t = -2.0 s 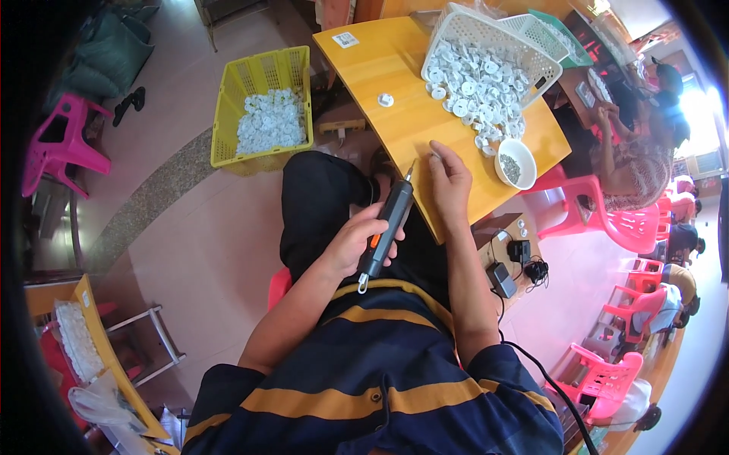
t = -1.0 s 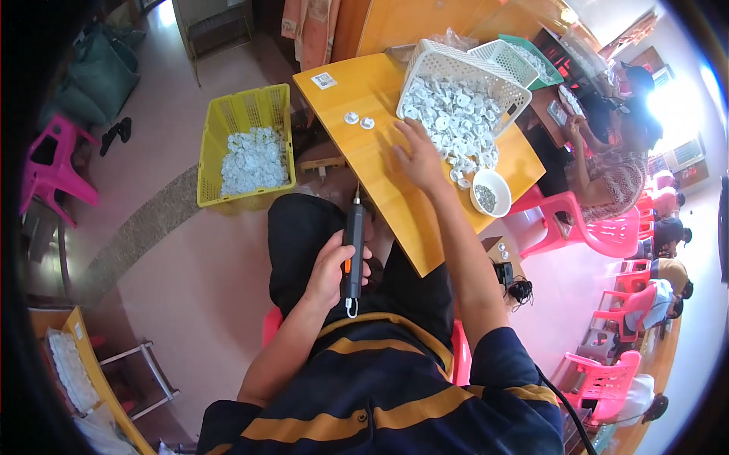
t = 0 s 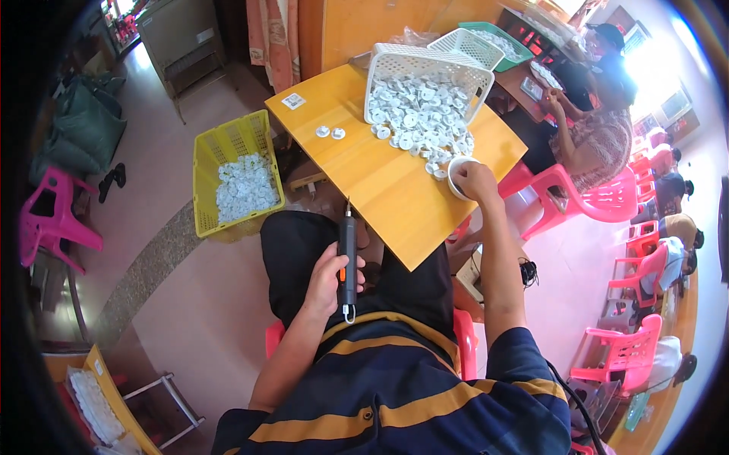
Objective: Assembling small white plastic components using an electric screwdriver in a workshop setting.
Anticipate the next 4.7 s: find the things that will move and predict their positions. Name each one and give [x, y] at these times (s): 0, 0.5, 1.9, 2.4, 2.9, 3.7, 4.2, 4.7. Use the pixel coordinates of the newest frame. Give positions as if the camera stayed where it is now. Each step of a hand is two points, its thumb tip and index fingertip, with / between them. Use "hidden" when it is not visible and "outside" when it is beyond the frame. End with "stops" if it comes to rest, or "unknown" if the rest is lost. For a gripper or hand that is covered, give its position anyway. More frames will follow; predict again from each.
black electric screwdriver: [347, 260] [347, 261] [365, 265] [363, 267] [353, 260] [355, 260] [359, 264] [359, 266]
round white plastic part: hidden hidden hidden hidden [402, 137] [393, 148] [393, 193] [392, 195]
left hand: [344, 257]/[352, 245] [344, 257]/[353, 245] [368, 271]/[371, 245] [369, 269]/[370, 244] [355, 261]/[358, 238] stops
right hand: [454, 176]/[459, 176] [462, 166]/[467, 170] [386, 197]/[387, 190] [383, 203]/[381, 196] [396, 142]/[398, 132] [396, 146]/[392, 139] [394, 191]/[391, 180] [394, 192]/[392, 193]

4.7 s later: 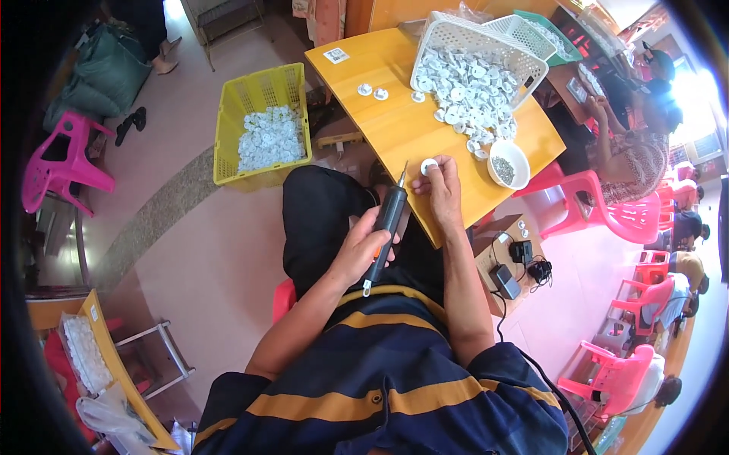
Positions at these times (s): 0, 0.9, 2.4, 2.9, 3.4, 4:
left hand: [386, 233]/[391, 209] [390, 236]/[394, 211] [391, 238]/[398, 213] [396, 245]/[400, 218] [395, 243]/[405, 223] [397, 239]/[402, 217]
right hand: [432, 164]/[429, 164] [422, 167]/[415, 163] [421, 162]/[416, 168] stops

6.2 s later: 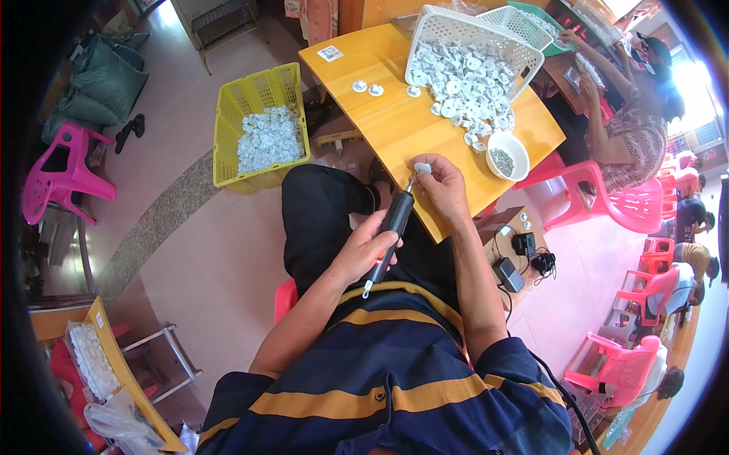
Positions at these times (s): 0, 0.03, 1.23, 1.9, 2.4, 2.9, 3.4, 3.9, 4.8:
black electric screwdriver: [388, 238] [388, 238] [387, 240] [388, 240] [388, 239] [388, 238] [377, 230] stops
round white plastic part: [423, 167] [423, 167] [423, 172] [422, 173] [423, 173] [423, 173] hidden hidden [385, 102]
right hand: [418, 166]/[414, 161] [418, 166]/[414, 161] [418, 175]/[414, 167] [417, 176]/[413, 168] [417, 175]/[414, 169] [418, 176]/[414, 168] [424, 155]/[419, 142] [390, 115]/[384, 107] [492, 152]/[493, 151]

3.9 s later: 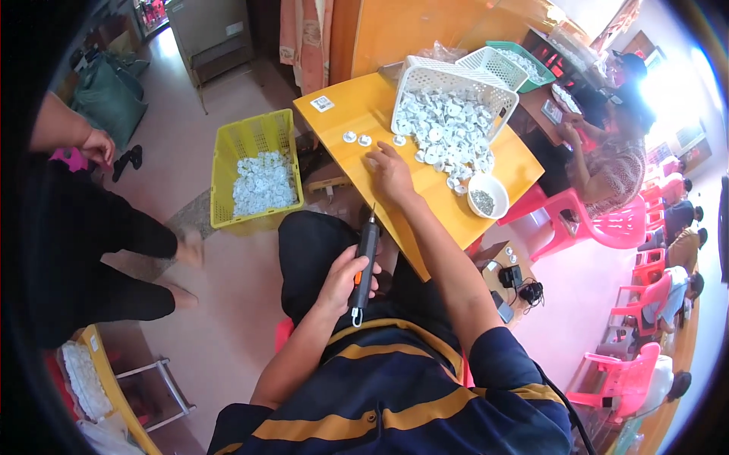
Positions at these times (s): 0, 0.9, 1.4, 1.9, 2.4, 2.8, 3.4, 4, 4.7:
left hand: [366, 257]/[375, 248] [367, 259]/[375, 257] [366, 259]/[374, 258] [368, 260]/[375, 256] [368, 259]/[376, 257] [377, 267]/[382, 250] [380, 270]/[383, 251] [376, 267]/[375, 246] [373, 263]/[373, 244]
right hand: [378, 163]/[372, 155] [473, 192]/[475, 191] [471, 190]/[473, 189] [481, 182]/[484, 183] [440, 184]/[438, 182] [410, 192]/[409, 187] [399, 203]/[397, 198] [396, 189]/[394, 183] [396, 147]/[397, 141]

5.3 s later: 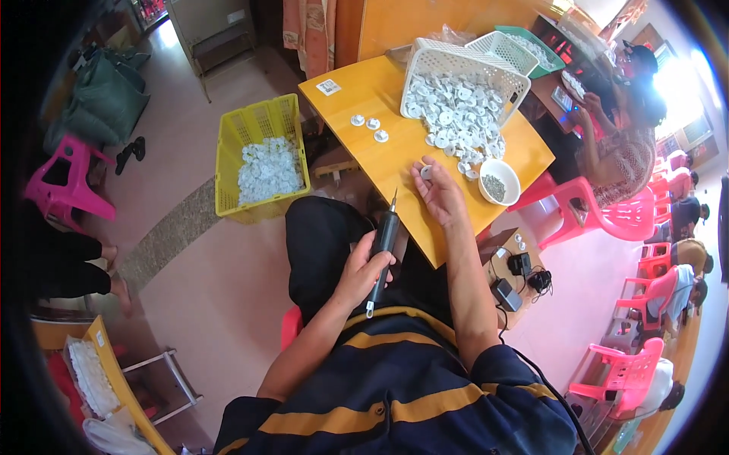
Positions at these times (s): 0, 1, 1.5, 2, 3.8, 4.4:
round white plastic part: [426, 172] [404, 187] [403, 188] stops
right hand: [430, 168]/[424, 159] [401, 186]/[398, 182] [402, 187]/[398, 182] [400, 188]/[397, 183] stops

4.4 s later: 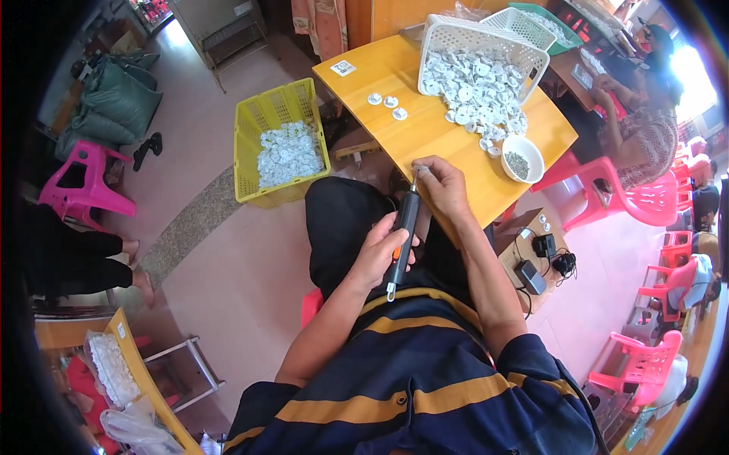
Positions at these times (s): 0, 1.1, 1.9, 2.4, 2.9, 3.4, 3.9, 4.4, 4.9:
round white plastic part: [419, 169] [428, 154] [414, 134] [402, 118] stops
right hand: [419, 170]/[415, 165] [429, 155]/[424, 147] [397, 121]/[391, 114] [550, 192]/[564, 195] unknown

